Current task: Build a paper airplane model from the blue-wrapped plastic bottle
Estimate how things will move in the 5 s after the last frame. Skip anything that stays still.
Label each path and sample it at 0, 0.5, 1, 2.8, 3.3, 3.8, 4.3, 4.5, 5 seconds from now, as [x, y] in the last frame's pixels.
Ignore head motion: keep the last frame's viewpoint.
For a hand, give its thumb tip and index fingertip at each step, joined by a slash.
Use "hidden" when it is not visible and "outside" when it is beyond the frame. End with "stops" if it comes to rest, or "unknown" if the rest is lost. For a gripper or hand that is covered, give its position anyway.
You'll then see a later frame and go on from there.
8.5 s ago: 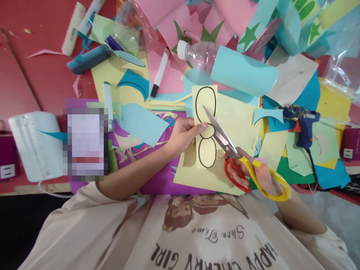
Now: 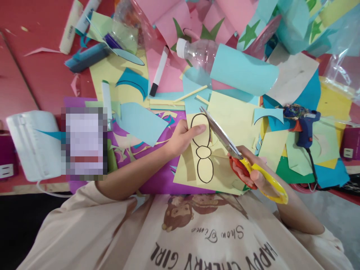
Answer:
scissors with yellow and red handles: hidden [247, 154] [250, 139] [237, 151] [239, 151] [241, 151] [243, 151] [244, 148] [246, 140]
yellow paper piece with propeller outline: [204, 152] [202, 153] [201, 153] [194, 149] [199, 153] [192, 149] [190, 147] [191, 141] [189, 110]
left hand: [209, 126]/[206, 141] [212, 130]/[209, 142] [215, 133]/[205, 143] [209, 124]/[209, 132] [209, 126]/[209, 135] [209, 126]/[209, 135] [211, 126]/[213, 135] [194, 101]/[208, 127] [202, 120]/[204, 116]

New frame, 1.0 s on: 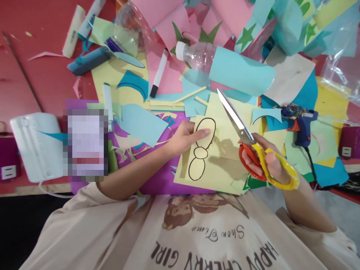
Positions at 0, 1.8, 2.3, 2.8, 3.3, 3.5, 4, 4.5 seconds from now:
scissors with yellow and red handles: [248, 138] [235, 150] [237, 150] [239, 150] [241, 151] [242, 147] [244, 139] hidden
yellow paper piece with propeller outline: [200, 153] [193, 149] [198, 152] [192, 149] [189, 147] [191, 141] [188, 110] [174, 120]
left hand: [214, 132]/[204, 142] [208, 124]/[208, 132] [208, 126]/[209, 135] [208, 126]/[208, 135] [210, 126]/[212, 135] [193, 102]/[207, 127] [201, 120]/[203, 116] [198, 114]/[193, 131]
right hand: [269, 155]/[240, 145] [248, 169]/[222, 152] unknown

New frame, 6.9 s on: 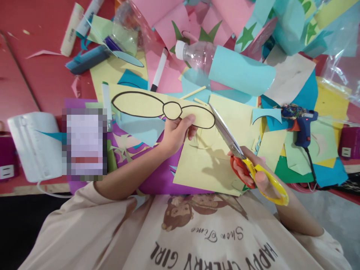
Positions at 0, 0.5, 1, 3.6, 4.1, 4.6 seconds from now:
yellow paper piece with propeller outline: [172, 110] [174, 106] [175, 102] [185, 105] [186, 104] [188, 102]
left hand: [196, 114]/[192, 127] [194, 114]/[192, 128] [196, 112]/[191, 128] [202, 117]/[194, 134] stops

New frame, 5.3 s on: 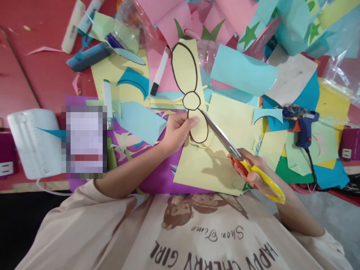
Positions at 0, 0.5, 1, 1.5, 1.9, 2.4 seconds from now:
yellow paper piece with propeller outline: [191, 100] [193, 104] [194, 106] stops
left hand: [197, 116]/[191, 131] [197, 113]/[184, 128] [197, 115]/[183, 131] stops

